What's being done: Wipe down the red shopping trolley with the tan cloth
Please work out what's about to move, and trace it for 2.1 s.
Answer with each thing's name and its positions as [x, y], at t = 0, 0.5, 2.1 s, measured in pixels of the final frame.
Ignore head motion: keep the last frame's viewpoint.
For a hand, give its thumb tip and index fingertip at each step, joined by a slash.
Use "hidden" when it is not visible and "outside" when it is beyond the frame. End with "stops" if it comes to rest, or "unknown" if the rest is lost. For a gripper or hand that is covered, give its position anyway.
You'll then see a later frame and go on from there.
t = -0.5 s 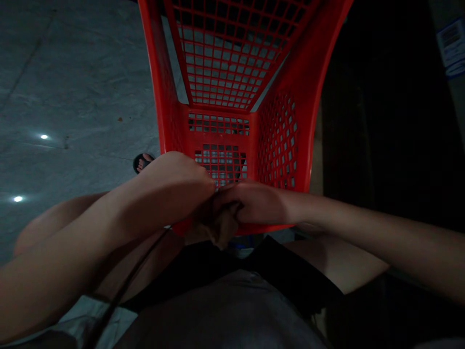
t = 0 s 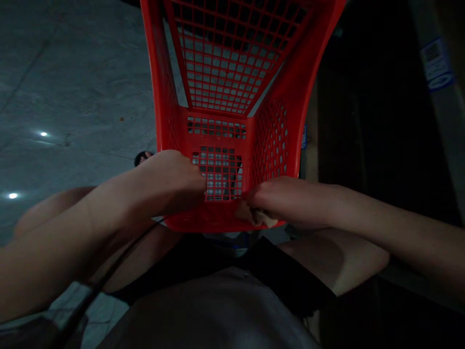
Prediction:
tan cloth: [258, 216] [260, 178] [279, 173]
red shopping trolley: [224, 118] [243, 110] [246, 110]
left hand: [193, 187]/[187, 196] [268, 187]/[259, 169] [291, 166]/[289, 174]
right hand: [262, 209]/[253, 223] [267, 178]/[248, 178] [275, 117]/[262, 121]

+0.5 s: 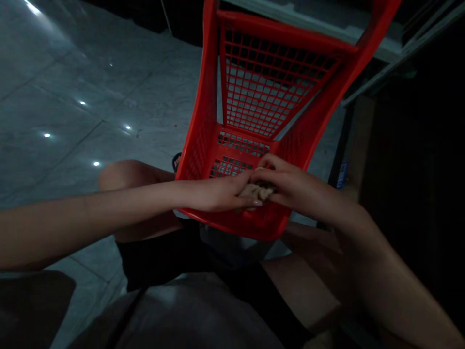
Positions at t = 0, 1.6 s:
tan cloth: [256, 192] [279, 195]
left hand: [259, 201]/[260, 185] [292, 191]/[288, 198]
right hand: [261, 193]/[243, 188] [284, 142]/[274, 144]

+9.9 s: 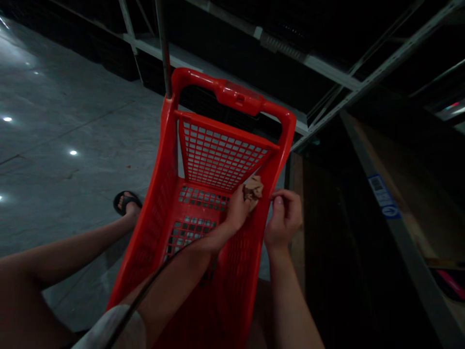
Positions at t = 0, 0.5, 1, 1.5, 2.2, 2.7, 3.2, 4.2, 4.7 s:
tan cloth: [252, 191] [272, 165] [267, 166] [263, 167] [257, 131] [275, 145] [246, 136] [242, 180] [240, 195]
red shopping trolley: [206, 204] [206, 203] [206, 203] [211, 198] [212, 206] [221, 207] [230, 208] [241, 210] [237, 211]
left hand: [252, 196]/[253, 188] [270, 169]/[270, 163] [244, 197]/[248, 200] [265, 171]/[269, 159] [244, 141]/[246, 132] [268, 154]/[271, 143] [239, 131]/[240, 130] [251, 186]/[252, 189] [236, 197]/[237, 197]
right hand: [278, 198]/[271, 198] [279, 196]/[277, 192] [275, 196]/[275, 191] [267, 193]/[260, 189] [257, 196]/[247, 197] [265, 199]/[256, 197] [271, 196]/[262, 201] [275, 199]/[265, 203] [277, 200]/[270, 196]

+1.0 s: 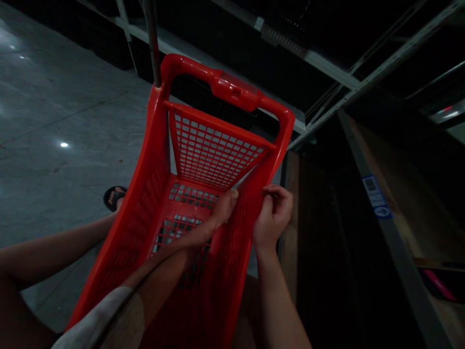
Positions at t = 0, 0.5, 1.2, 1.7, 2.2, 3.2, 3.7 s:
tan cloth: [262, 165] [258, 166] [253, 127] [272, 142] [242, 132] [236, 178] [235, 193]
red shopping trolley: [196, 202] [202, 197] [203, 205] [212, 206] [222, 207] [233, 210] [229, 211]
left hand: [239, 196]/[242, 199] [260, 170]/[265, 157] [239, 138]/[242, 129] [264, 152]/[267, 141] [234, 127]/[236, 126] [246, 185]/[247, 187] [230, 196]/[231, 196]
right hand: [269, 196]/[269, 191] [261, 193]/[254, 189] [251, 195]/[241, 196] [259, 199]/[250, 197] [265, 196]/[256, 200] [269, 199]/[259, 203] [271, 200]/[264, 196]

